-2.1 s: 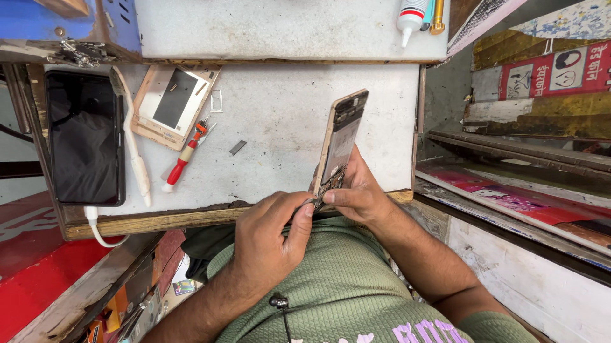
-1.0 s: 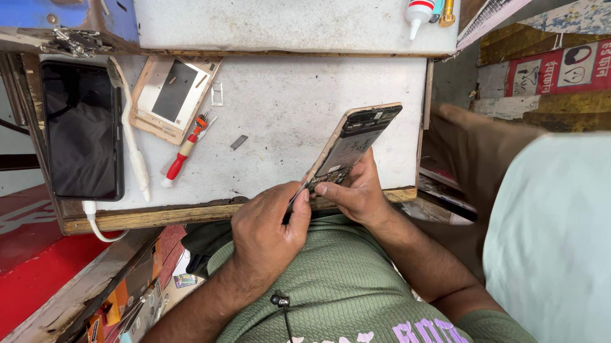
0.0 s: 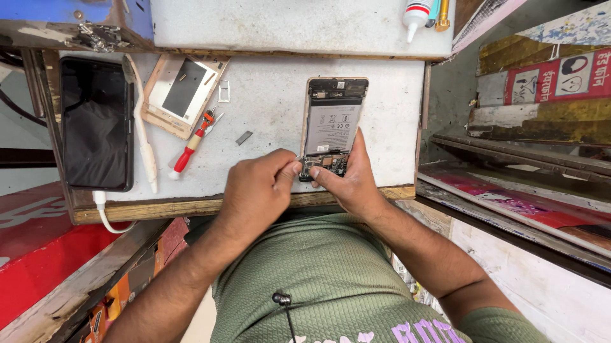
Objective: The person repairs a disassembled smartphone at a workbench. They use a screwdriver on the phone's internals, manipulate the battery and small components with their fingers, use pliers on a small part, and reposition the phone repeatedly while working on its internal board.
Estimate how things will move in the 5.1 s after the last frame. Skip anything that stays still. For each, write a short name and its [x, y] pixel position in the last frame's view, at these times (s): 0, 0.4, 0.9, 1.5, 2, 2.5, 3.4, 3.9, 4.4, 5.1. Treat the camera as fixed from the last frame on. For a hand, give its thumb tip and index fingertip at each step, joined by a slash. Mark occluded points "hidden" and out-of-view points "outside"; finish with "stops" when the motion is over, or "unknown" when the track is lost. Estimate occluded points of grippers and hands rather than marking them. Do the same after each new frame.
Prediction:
opened smartphone with exposed battery: [332, 129] [324, 131] [320, 131] [329, 131] [330, 134] [331, 135] [327, 135] [324, 133] [332, 131] [332, 134]
thin metal pry blade: [297, 162] [292, 164] [294, 166] [292, 175] [290, 176] [291, 175] [293, 170] [302, 174] stops
left hand: [297, 163]/[296, 162] [292, 168]/[292, 167] [295, 170]/[293, 170] [297, 177]/[295, 170] [298, 177]/[291, 171] [297, 177]/[291, 172] [295, 175]/[293, 176] [300, 175]/[294, 174] [296, 181]/[292, 172] [298, 178]/[296, 176]

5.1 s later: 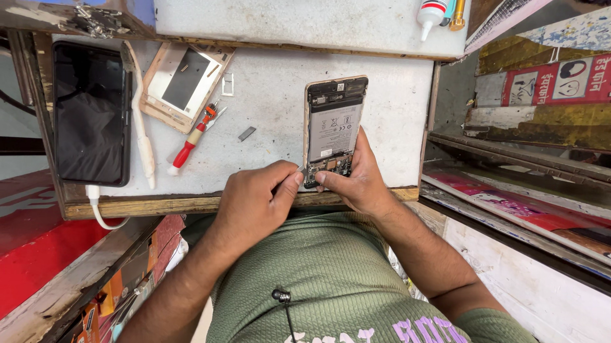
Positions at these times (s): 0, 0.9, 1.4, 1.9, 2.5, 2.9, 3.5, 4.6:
opened smartphone with exposed battery: [333, 131] [341, 125] [342, 127] [336, 132] [340, 142] [345, 145] [340, 144] [321, 136]
thin metal pry blade: [300, 171] [305, 173] [304, 168] [302, 171] [312, 188] [314, 201] [308, 190] [296, 176]
left hand: [299, 176]/[297, 174] [308, 179]/[301, 175] [304, 176]/[294, 178] [300, 179]/[295, 176] [309, 196]/[305, 193] [312, 208]/[310, 199] [305, 198]/[299, 193] [294, 184]/[290, 184]
right hand: [319, 174]/[333, 121] [326, 170]/[337, 115] [324, 170]/[341, 118] [319, 173]/[334, 122] [330, 186]/[335, 127] [333, 193]/[334, 130] [327, 188]/[334, 129] [316, 181]/[327, 124]

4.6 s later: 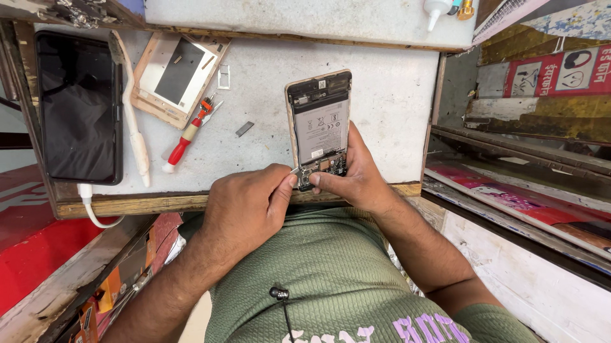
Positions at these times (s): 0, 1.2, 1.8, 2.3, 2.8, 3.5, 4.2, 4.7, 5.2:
opened smartphone with exposed battery: [320, 130] [313, 114] stops
thin metal pry blade: [294, 171] [277, 149] [277, 138] [279, 138] [279, 141] [283, 144] [280, 153] [273, 152] [265, 157]
left hand: [293, 180]/[288, 180] [275, 155]/[270, 151] [274, 144]/[269, 138] [278, 141]/[271, 141] [278, 147]/[273, 139] [279, 147]/[279, 139] [280, 148]/[278, 151] [275, 154]/[272, 149] [262, 162]/[264, 145]
right hand: [315, 176]/[326, 116] [355, 311]/[357, 300] unknown

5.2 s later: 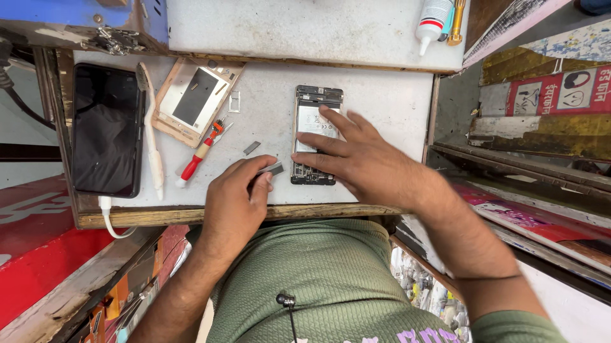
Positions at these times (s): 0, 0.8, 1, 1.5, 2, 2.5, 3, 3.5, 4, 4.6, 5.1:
opened smartphone with exposed battery: [317, 134] [340, 137] [344, 142] [343, 146] [344, 143] [345, 140] [346, 138] [347, 138] [347, 139] [345, 137] [343, 143]
thin metal pry blade: [271, 170] [269, 170] [282, 168] [292, 165] [295, 160] hidden hidden hidden hidden hidden hidden
left hand: [268, 174]/[271, 158] [263, 174]/[261, 163] [276, 172]/[274, 160] [288, 170]/[288, 159] [291, 166]/[290, 155] [295, 162]/[300, 146] [297, 160]/[308, 143] [299, 158]/[312, 145] [297, 160]/[311, 146] [309, 162]/[313, 150] [299, 154]/[309, 144]
right hand: [337, 170]/[293, 155] [316, 163]/[315, 133] [319, 162]/[315, 142] [320, 161]/[312, 146] [318, 163]/[308, 141] [316, 157]/[306, 130] [316, 155]/[305, 124] [316, 155]/[305, 125] [316, 156]/[305, 126] [317, 150]/[305, 125] [315, 151]/[306, 122]

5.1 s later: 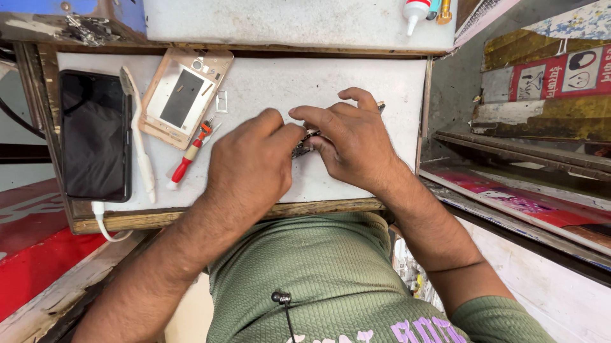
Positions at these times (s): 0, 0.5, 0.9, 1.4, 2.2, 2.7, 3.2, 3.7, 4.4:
opened smartphone with exposed battery: [332, 131] [332, 131] [333, 132] [332, 131] [330, 122] [322, 121] stops
thin metal pry blade: hidden hidden [299, 139] [280, 127] [273, 136] [246, 143] hidden hidden [104, 44]
left hand: [289, 144]/[298, 134] [291, 136]/[293, 133] [292, 140]/[296, 131] [285, 153]/[283, 134] [294, 131]/[286, 121] [246, 132]/[247, 120] [288, 114]/[279, 112] [293, 115]/[280, 114] [108, 58]/[76, 45]
right hand: [307, 141]/[295, 111] [304, 143]/[298, 111] [307, 145]/[296, 109] [313, 144]/[298, 116] [327, 130]/[297, 102] [314, 113]/[299, 86] [303, 110]/[306, 88] [303, 112]/[306, 90] [307, 105]/[303, 87]

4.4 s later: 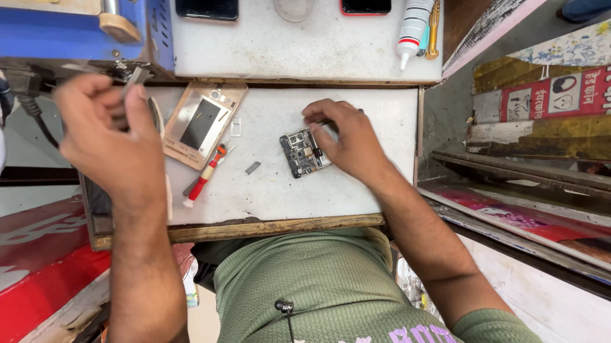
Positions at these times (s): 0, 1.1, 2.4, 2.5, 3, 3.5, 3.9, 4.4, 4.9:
opened smartphone with exposed battery: [324, 143] [308, 149] [310, 155] stops
left hand: [136, 91]/[111, 82] [309, 192]/[297, 157] [295, 196]/[298, 158] [295, 196]/[297, 158] [296, 196]/[297, 160] [296, 195]/[297, 158] [297, 195]/[293, 159] stops
right hand: [311, 129]/[307, 113] [326, 194]/[336, 146] [351, 166]/[343, 151] stops

